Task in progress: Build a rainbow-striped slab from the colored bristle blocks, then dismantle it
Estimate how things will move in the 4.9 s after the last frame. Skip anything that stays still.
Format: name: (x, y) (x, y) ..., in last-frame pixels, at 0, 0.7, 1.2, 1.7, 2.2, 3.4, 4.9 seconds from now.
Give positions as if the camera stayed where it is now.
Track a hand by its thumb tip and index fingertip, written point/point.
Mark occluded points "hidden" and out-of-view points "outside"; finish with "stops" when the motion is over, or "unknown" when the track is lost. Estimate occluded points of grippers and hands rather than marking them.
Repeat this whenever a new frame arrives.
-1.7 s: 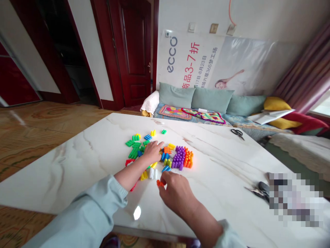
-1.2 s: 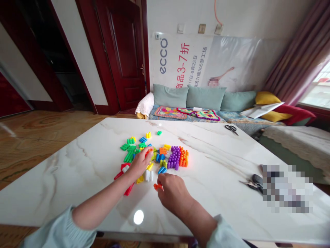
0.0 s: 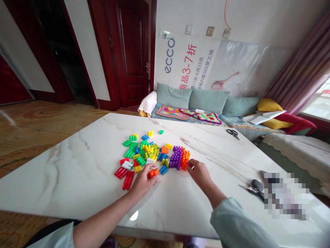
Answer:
orange bristle block: (154, 173) (162, 178) (160, 180) (189, 172) stops
orange bristle block: (165, 149) (165, 149) (165, 149) (165, 149) (165, 149) (168, 148) (154, 182)
left hand: (159, 175)/(157, 168) (164, 180)/(163, 173) (159, 174)/(162, 179) (162, 177)/(163, 169) (162, 178)/(163, 171) (167, 151)/(171, 149) unknown
right hand: (190, 168)/(188, 166) (166, 184)/(165, 178) (163, 182)/(160, 180) (192, 174)/(189, 173) (192, 172)/(193, 170) (163, 186)/(165, 181) (151, 189)/(157, 185)

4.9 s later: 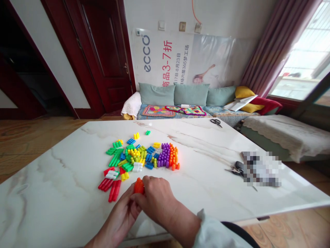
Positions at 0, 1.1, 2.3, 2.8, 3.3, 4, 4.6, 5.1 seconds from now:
orange bristle block: (139, 187) (140, 188) (182, 153) (179, 157) stops
right hand: (136, 195)/(144, 189) (144, 196)/(146, 192) (184, 155)/(184, 155) (181, 156)/(181, 156) (182, 154)/(180, 154) unknown

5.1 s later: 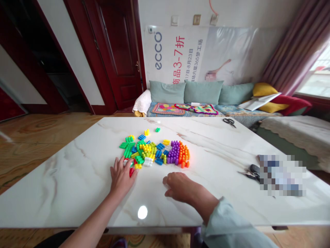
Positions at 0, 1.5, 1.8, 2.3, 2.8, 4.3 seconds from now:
white bristle block: (148, 162) (146, 165) (146, 165) (144, 166) (143, 167) (143, 173)
green bristle block: (139, 160) (140, 167) (140, 166) (144, 165) (147, 163) (145, 178)
left hand: (134, 168)/(132, 160) (148, 171)/(151, 165) (147, 171)/(150, 166) (147, 172)/(150, 165) (148, 172)/(150, 164) (148, 177)/(150, 172)
right hand: (167, 196)/(165, 187) (160, 200)/(163, 188) (160, 200)/(162, 190) (159, 204)/(161, 198) (152, 204)/(156, 201) (150, 201)/(152, 201)

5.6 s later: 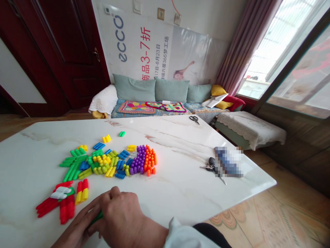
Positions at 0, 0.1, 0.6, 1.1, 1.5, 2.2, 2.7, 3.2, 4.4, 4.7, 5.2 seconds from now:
white bristle block: hidden hidden (99, 206) (99, 201) (105, 191) (112, 175) stops
green bristle block: (97, 218) (98, 218) (105, 207) (106, 203) (112, 205) (110, 191) stops
left hand: (101, 207)/(105, 197) (101, 208)/(106, 196) (105, 205)/(110, 192) (98, 201)/(106, 190) (106, 198)/(110, 190) (99, 197)/(99, 180) (107, 209)/(118, 191) (107, 208)/(118, 189) (100, 201)/(108, 189) (83, 193)/(78, 180) (75, 191)/(72, 179)
right hand: (86, 230)/(102, 206) (91, 227)/(103, 207) (103, 218)/(107, 205) (109, 213)/(110, 199) (114, 209)/(113, 202) (113, 213)/(113, 204) (113, 222)/(115, 212) (113, 223)/(115, 213) (114, 227)/(114, 214) stops

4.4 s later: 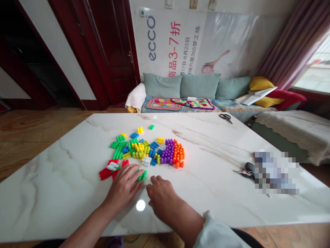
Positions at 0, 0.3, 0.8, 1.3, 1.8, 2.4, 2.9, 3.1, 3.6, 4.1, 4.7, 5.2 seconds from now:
yellow bristle block: (125, 172) (125, 172) (125, 172) (123, 171) (126, 169) (124, 170) (127, 173) (126, 171) (131, 178) (136, 182) (137, 183) (138, 189)
red bristle block: (125, 163) (125, 163) (125, 163) (124, 164) (132, 163) (131, 164) (133, 167) (132, 165) (138, 166) (146, 173) (144, 178) (146, 173)
red bristle block: (118, 175) (118, 175) hidden hidden hidden hidden hidden hidden (139, 174) (149, 177) hidden hidden
left hand: (139, 180)/(144, 171) (126, 170)/(123, 160) (121, 168)/(118, 158) (127, 168)/(121, 159) (131, 169)/(131, 158) (131, 166)/(132, 160) (133, 169)/(135, 163) (130, 168)/(134, 162) (137, 177)/(142, 168) (143, 182)/(144, 172) (145, 184)/(142, 179) (139, 176)/(142, 183)
right hand: (150, 203)/(150, 193) (151, 203)/(150, 194) (150, 203)/(150, 194) (150, 202)/(149, 194) (149, 203)/(149, 194) (150, 203)/(149, 194) (148, 204)/(149, 194) (148, 205)/(148, 194) (139, 183)/(148, 162) (142, 179)/(142, 172) (143, 181)/(141, 176) (142, 180)/(142, 166)

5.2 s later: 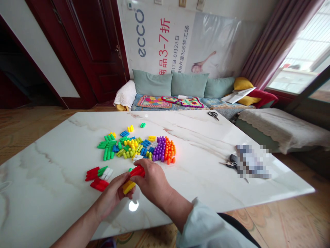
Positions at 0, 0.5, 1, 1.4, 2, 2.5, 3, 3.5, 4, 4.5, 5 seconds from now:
yellow bristle block: (129, 187) (125, 193) (124, 190) (125, 190) (125, 191) (124, 191) (123, 187) (123, 185) (126, 185) (121, 182) (121, 182)
red bristle block: (137, 171) (133, 179) (132, 176) (132, 175) (131, 176) (129, 177) (130, 173) (132, 172) (137, 171) (172, 142) (182, 147)
red bristle block: hidden (129, 181) (128, 179) (128, 175) (126, 175) (124, 175) (122, 173) (125, 171) (128, 169) (126, 168) (125, 167)
left hand: (130, 174)/(133, 181) (127, 176)/(129, 186) (127, 177)/(132, 175) (129, 179)/(131, 173) (129, 181)/(131, 176) (129, 181)/(130, 177) (127, 178)/(128, 174) (125, 173)/(127, 173) (133, 175)/(132, 175) (127, 167)/(129, 171) (126, 167)/(128, 172)
right hand: (133, 177)/(133, 164) (130, 187)/(127, 172) (131, 186)/(131, 168) (136, 185)/(127, 176) (133, 186)/(128, 167) (129, 186)/(129, 170) (133, 181)/(131, 171) (135, 178)/(134, 176) (141, 176)/(140, 172) (174, 146)/(172, 144) (182, 149)/(182, 149)

